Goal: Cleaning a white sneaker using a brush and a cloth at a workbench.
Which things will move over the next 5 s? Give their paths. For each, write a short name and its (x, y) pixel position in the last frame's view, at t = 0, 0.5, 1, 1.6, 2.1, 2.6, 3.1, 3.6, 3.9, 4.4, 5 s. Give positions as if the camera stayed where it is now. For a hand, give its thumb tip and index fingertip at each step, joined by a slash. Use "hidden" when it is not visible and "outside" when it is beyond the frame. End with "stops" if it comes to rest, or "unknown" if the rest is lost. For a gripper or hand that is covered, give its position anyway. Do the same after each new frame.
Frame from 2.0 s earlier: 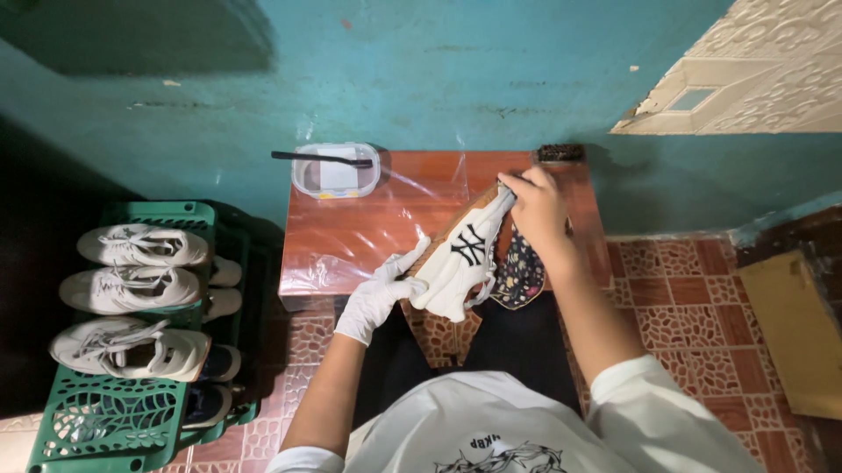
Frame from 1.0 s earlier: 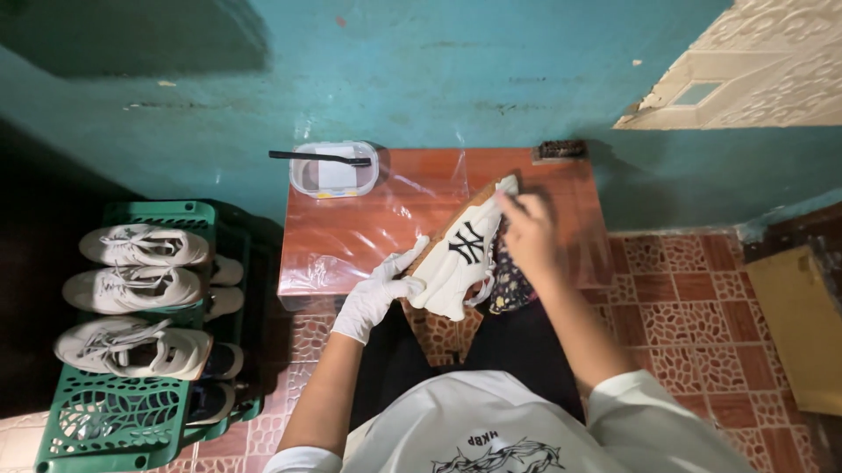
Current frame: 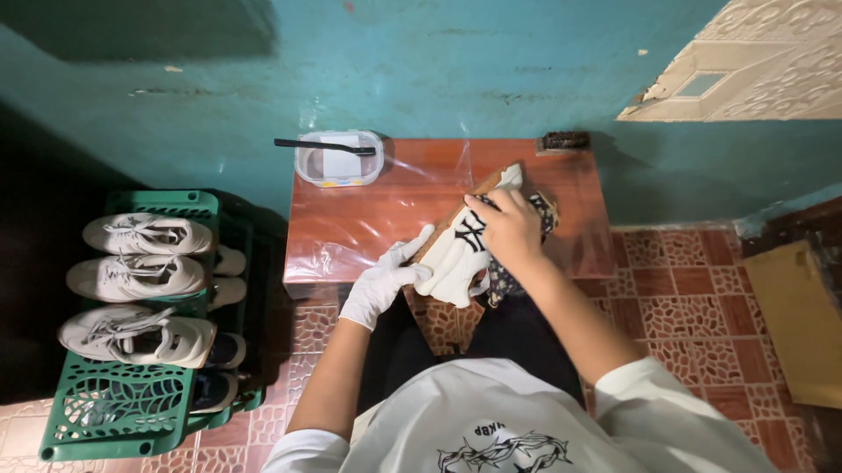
dark floral cloth: (518, 252) (510, 259) (514, 248) (508, 274) (518, 251) (511, 272) (509, 255) (511, 276) (507, 277) (510, 255) (513, 275)
right hand: (490, 214)/(470, 202) (476, 234)/(454, 226) (475, 230)/(458, 209) (498, 214)/(480, 197) (475, 248)/(457, 237) (515, 215)/(497, 196) (488, 226)/(472, 216) (501, 226)/(484, 219) (500, 227)/(483, 219) (485, 249)/(468, 251) (499, 226)/(480, 219)

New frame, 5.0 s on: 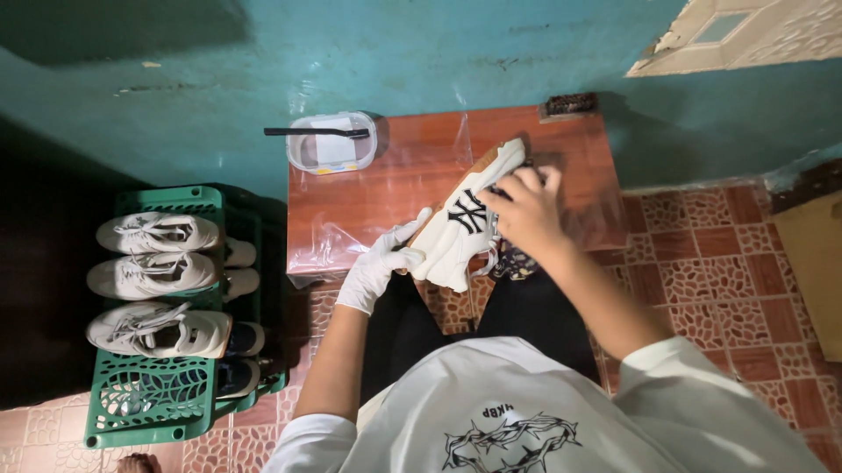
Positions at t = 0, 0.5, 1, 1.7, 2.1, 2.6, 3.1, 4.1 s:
dark floral cloth: (517, 252) (517, 224) (507, 246) (513, 256) (512, 252) (513, 249) (527, 248) (525, 240)
left hand: (426, 265)/(426, 224) (430, 261)/(428, 219) (427, 263)/(427, 220) (420, 253)/(423, 228) (400, 248)/(404, 240) (396, 251)/(399, 244) (399, 252)/(403, 237) (434, 253)/(438, 221)
right hand: (501, 202)/(480, 196) (463, 248)/(445, 245) (458, 219)/(446, 218) (499, 185)/(490, 183) (515, 181)/(509, 176) (513, 185)/(502, 180) (534, 177)/(522, 171) (532, 169)/(518, 160)

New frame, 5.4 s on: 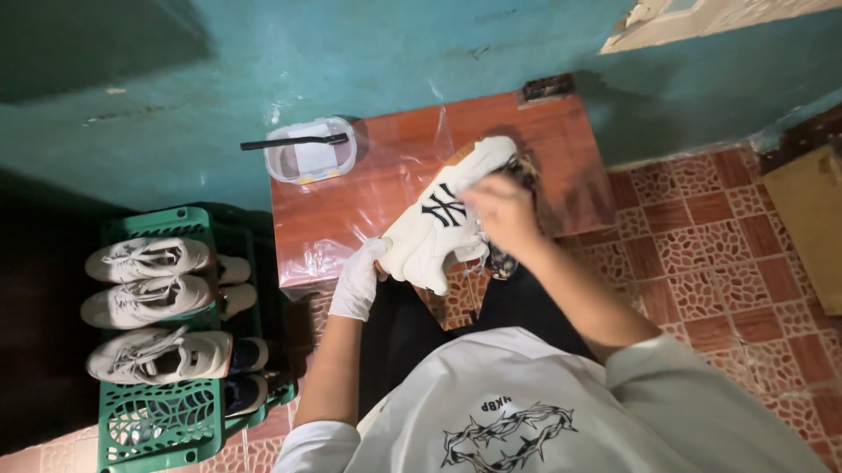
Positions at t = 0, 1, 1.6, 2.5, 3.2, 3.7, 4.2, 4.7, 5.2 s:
white sneaker with black NY logo: (441, 215) (439, 210) (444, 212) (448, 205) (452, 229) (450, 229) (453, 222) stops
dark floral cloth: (509, 230) (491, 227) (484, 224) (452, 272) (553, 211) (517, 223) (537, 215) (525, 224) (515, 231)
left hand: (387, 241)/(392, 246) (382, 237)/(387, 253) (396, 234)/(399, 236) (425, 270)/(405, 196) (430, 242)/(422, 197) (431, 238)/(421, 199) (428, 235)/(419, 199) (433, 233)/(423, 200) (431, 236)/(420, 209)
right hand: (475, 196)/(459, 197) (413, 269)/(401, 270) (427, 275)/(429, 279) (438, 221)/(423, 219) (578, 154)/(583, 136) (495, 162)/(486, 157) (555, 138)/(553, 126) (524, 159)/(520, 154) (491, 178)/(484, 174)

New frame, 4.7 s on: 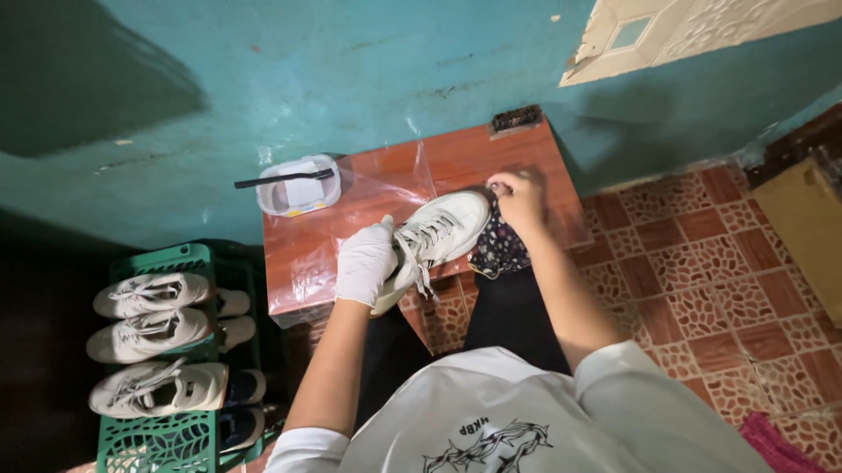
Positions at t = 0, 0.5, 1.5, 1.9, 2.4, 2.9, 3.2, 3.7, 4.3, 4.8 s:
white sneaker with black NY logo: (429, 242) (424, 243) (427, 238) (425, 237) (428, 234) (430, 238) (431, 240) (428, 238) (430, 238) (409, 240)
dark floral cloth: (500, 244) (488, 251) (488, 247) (495, 243) (491, 242) (491, 250) (498, 264) (497, 264) (495, 262) (495, 247)
left hand: (406, 256)/(398, 225) (405, 258)/(396, 234) (406, 255)/(396, 238) (405, 253)/(394, 240) (410, 258)/(400, 246) (412, 258)/(399, 249) (413, 260)/(399, 254) (410, 263)/(396, 261) (411, 264)/(396, 267) (391, 221)/(375, 230)
right hand: (494, 183)/(490, 178) (461, 202)/(455, 198) (485, 187)/(482, 184) (501, 183)/(496, 176) (490, 185)/(484, 185) (491, 201)/(478, 187) (505, 220)/(491, 208) (504, 220)/(486, 217) (502, 219)/(487, 211) (506, 190)/(493, 176)

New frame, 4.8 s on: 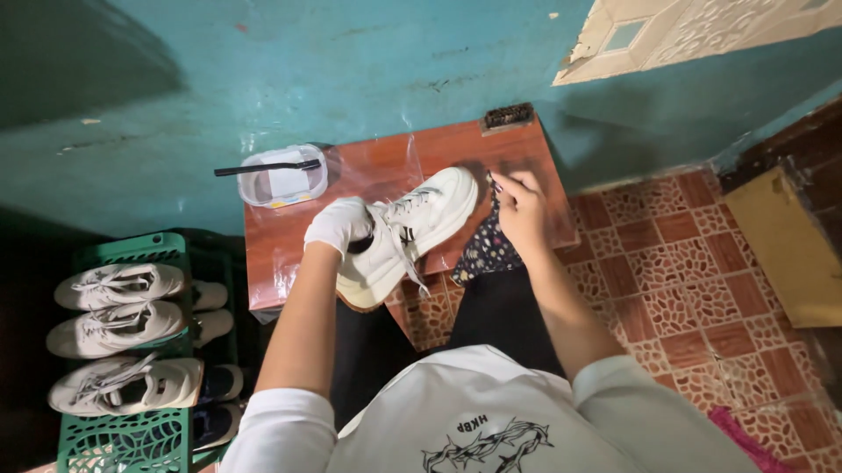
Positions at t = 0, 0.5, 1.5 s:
dark floral cloth: (489, 246) (471, 263) (479, 258)
right hand: (503, 188)/(491, 175) (457, 227)/(442, 220) (484, 213)/(470, 204)

